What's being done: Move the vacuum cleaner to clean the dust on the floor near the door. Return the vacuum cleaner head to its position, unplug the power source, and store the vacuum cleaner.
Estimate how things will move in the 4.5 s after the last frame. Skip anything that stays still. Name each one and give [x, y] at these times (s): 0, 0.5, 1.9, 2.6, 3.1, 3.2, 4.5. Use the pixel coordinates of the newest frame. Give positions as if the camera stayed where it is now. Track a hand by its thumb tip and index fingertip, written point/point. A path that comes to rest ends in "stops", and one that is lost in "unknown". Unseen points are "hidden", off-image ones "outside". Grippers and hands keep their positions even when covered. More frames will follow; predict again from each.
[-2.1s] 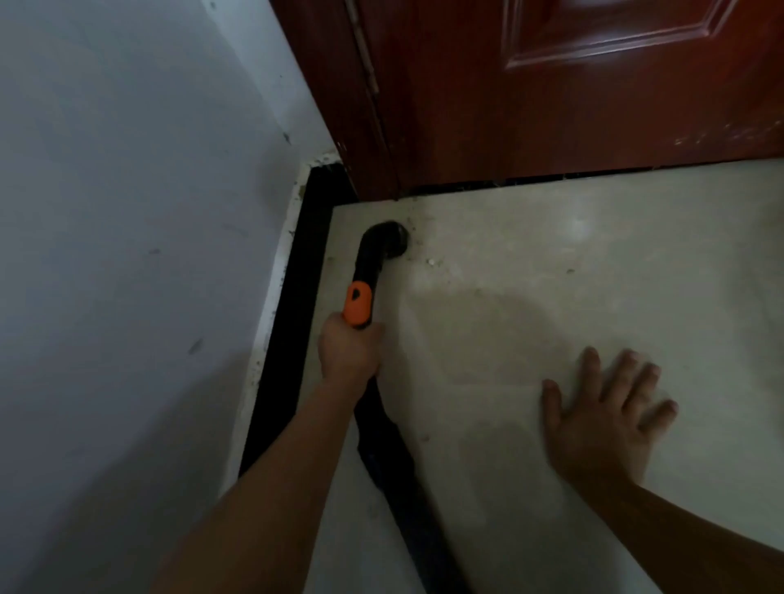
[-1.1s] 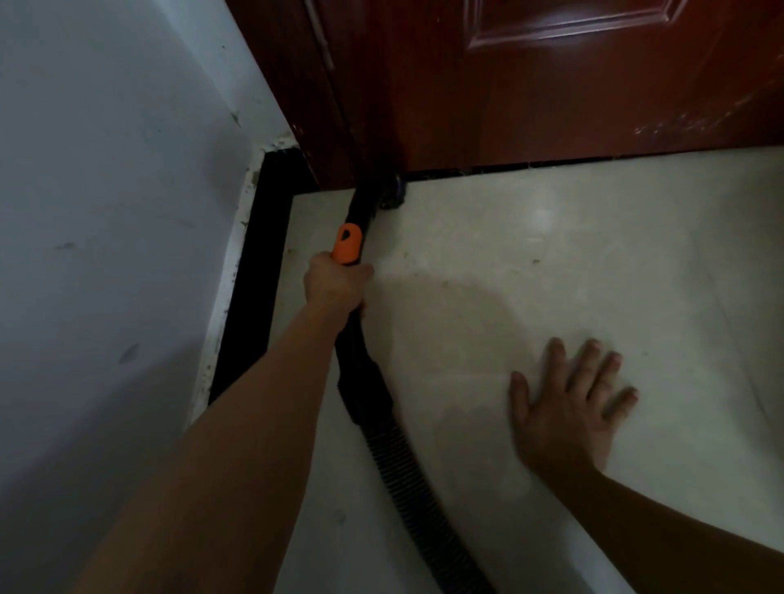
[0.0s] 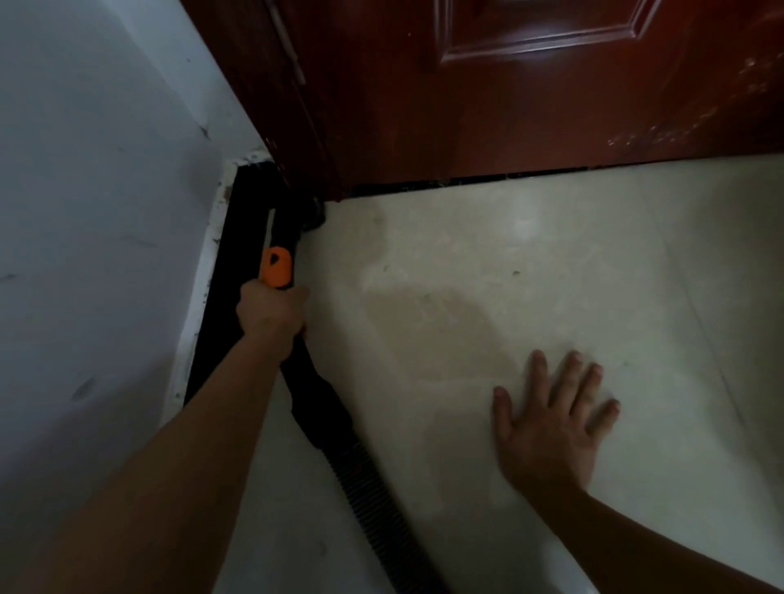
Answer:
black vacuum hose with orange-trimmed handle and nozzle: [288, 331] [319, 352] [222, 593] outside hidden hidden hidden
left hand: [300, 291]/[288, 297] [335, 322]/[324, 324] outside/[195, 593] outside unknown
right hand: [503, 390]/[544, 357] [507, 390]/[549, 356] [501, 395]/[543, 359] outside/[528, 542] unknown

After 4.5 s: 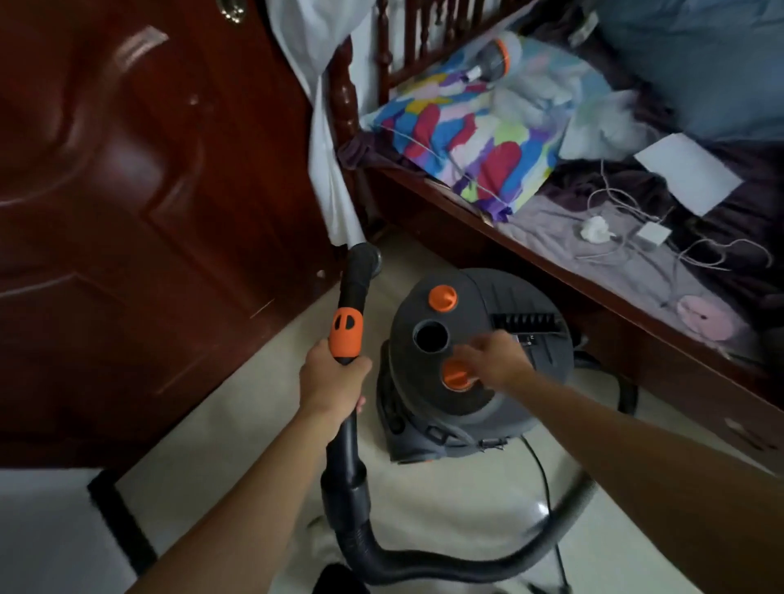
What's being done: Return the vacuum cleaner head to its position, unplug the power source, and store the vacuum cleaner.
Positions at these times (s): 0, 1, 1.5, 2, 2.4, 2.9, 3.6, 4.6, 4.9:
black vacuum hose with orange-trimmed handle and nozzle: [343, 410] [326, 298] [539, 215] [668, 296] [670, 366] [626, 318] [578, 332] [542, 361] [544, 389]
left hand: [360, 366]/[350, 360] [355, 295]/[355, 288] [398, 253]/[392, 279] [459, 248]/[486, 197] [533, 268]/[585, 224] [505, 234]/[558, 230] [532, 290]/[558, 284] [539, 313]/[532, 304] [512, 312]/[514, 308]
right hand: [455, 350]/[465, 369] [419, 287]/[419, 238] [600, 293]/[628, 308] [624, 472]/[629, 479] [584, 520]/[597, 519] [596, 385]/[612, 413] [586, 329]/[581, 346] [554, 356]/[547, 385] [512, 425]/[506, 448]

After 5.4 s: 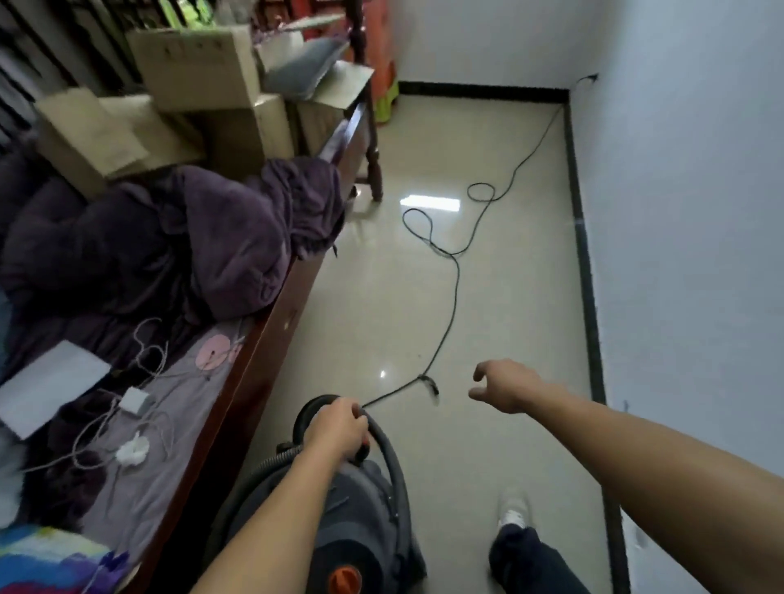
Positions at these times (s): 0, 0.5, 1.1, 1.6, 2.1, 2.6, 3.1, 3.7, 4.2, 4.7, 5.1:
black power cord with plug: [453, 255] [453, 255] [453, 255] [453, 255] [453, 255] [453, 255] [453, 255] [561, 87] [570, 68] [583, 12] outside
left hand: [358, 417]/[361, 428] [539, 217]/[528, 219] [534, 53]/[527, 59] outside/[538, 4] outside outside outside [549, 48]/[548, 50] [572, 45]/[574, 49] [586, 3]/[586, 5] outside
right hand: [469, 391]/[476, 377] [650, 194]/[650, 192] [642, 38]/[647, 46] [623, 3]/[627, 11] outside outside [583, 25]/[579, 32] [588, 83]/[582, 86] [571, 66]/[567, 69] [579, 18]/[576, 22] outside

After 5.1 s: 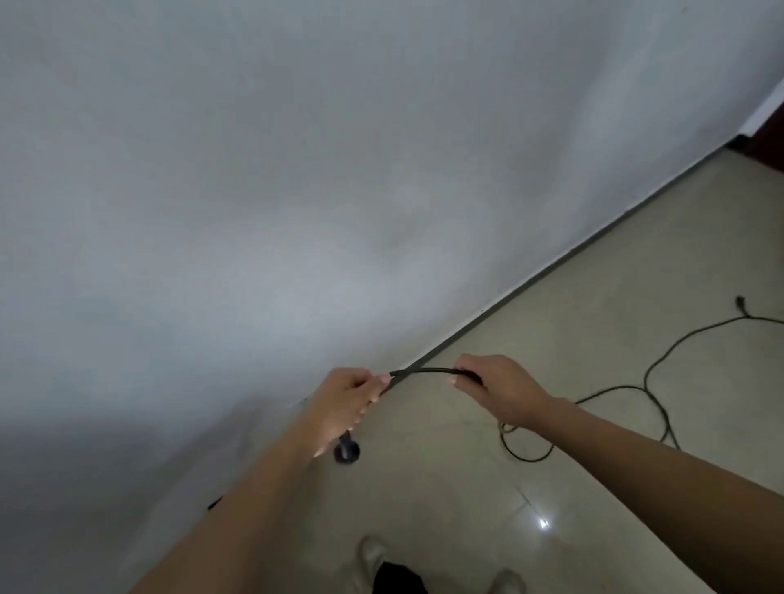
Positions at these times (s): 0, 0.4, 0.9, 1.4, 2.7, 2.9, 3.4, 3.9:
black power cord with plug: [426, 370] [516, 271] [578, 276] [516, 334] [564, 242] [524, 228] [518, 246] [560, 313]
left hand: [388, 378]/[373, 401] [374, 266]/[377, 299] [544, 239]/[525, 293] [472, 216]/[474, 246] [583, 194]/[561, 243] [527, 173]/[509, 209] [499, 182]/[501, 229] [546, 169]/[550, 221]
right hand: [451, 377]/[468, 387] [634, 382]/[642, 396] [647, 305]/[664, 315] [608, 280]/[616, 290] [603, 247]/[622, 259] [699, 271]/[723, 291] [676, 208]/[689, 238] outside

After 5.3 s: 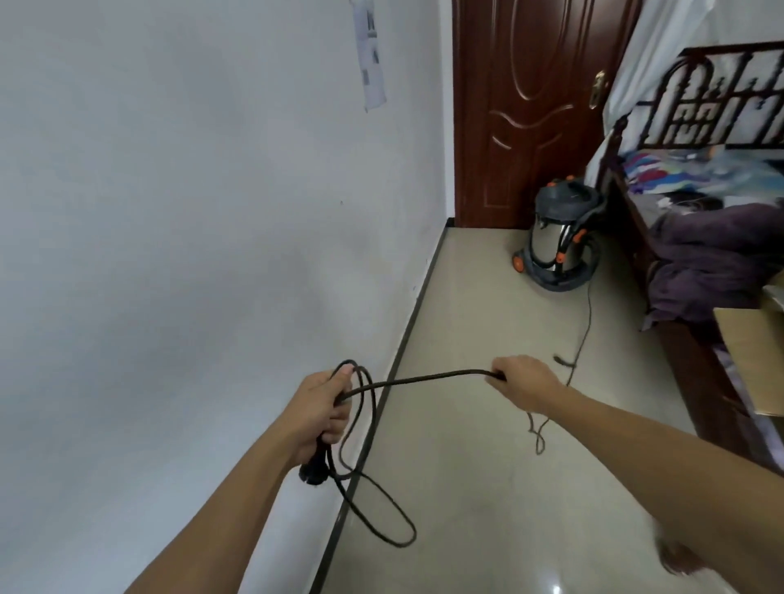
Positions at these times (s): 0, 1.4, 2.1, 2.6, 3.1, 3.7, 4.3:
black power cord with plug: [361, 435] [405, 285] [438, 232] [447, 188] [477, 176] [486, 152] [498, 134]
left hand: [350, 366]/[339, 393] [404, 248]/[413, 265] [409, 163]/[405, 176] [457, 167]/[459, 173] [465, 142]/[460, 144] [495, 133]/[493, 134] [499, 120]/[500, 126]
right hand: [489, 376]/[500, 382] [455, 244]/[468, 255] [565, 247]/[571, 252] [499, 202]/[504, 206] [537, 179]/[540, 186] [527, 149]/[529, 152] [531, 125]/[535, 129]

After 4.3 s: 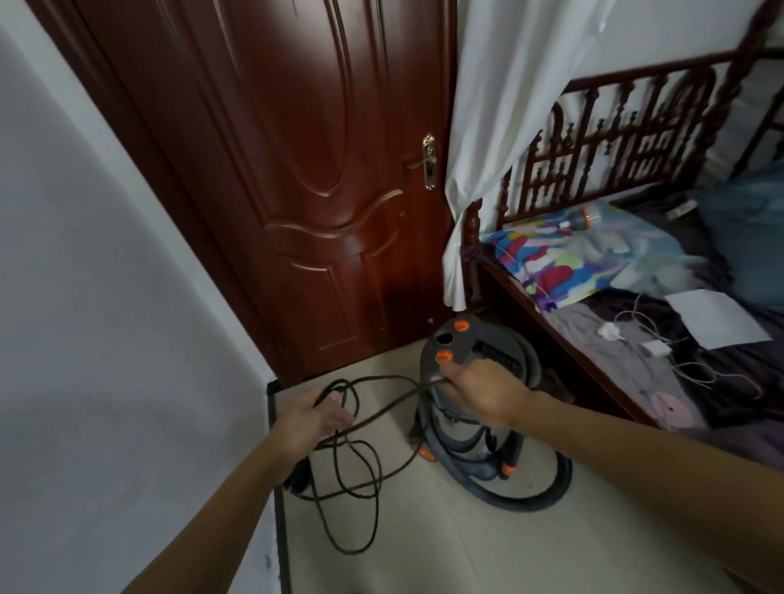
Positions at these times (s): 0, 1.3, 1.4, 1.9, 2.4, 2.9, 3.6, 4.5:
black vacuum hose with orange-trimmed handle and nozzle: [529, 374] [529, 374] [529, 374] [529, 374] [529, 397] [513, 442] outside outside
grey canister vacuum cleaner with orange knobs: [473, 386] [473, 386] [473, 386] [473, 386] [466, 392] [449, 421] [471, 565] outside
black power cord with plug: [355, 453] [462, 309] [471, 308] [500, 340] [486, 347] [475, 379] [502, 556] outside
left hand: [336, 392]/[348, 416] [439, 282]/[434, 281] [450, 280]/[446, 280] [492, 314]/[494, 316] [487, 327]/[489, 330] [480, 362]/[481, 361] [516, 523]/[520, 514] outside
right hand: [439, 383]/[447, 382] [471, 328]/[470, 343] [477, 325]/[474, 334] [495, 361]/[491, 364] [473, 346]/[484, 363] [465, 382]/[453, 399] [488, 559]/[469, 574] outside

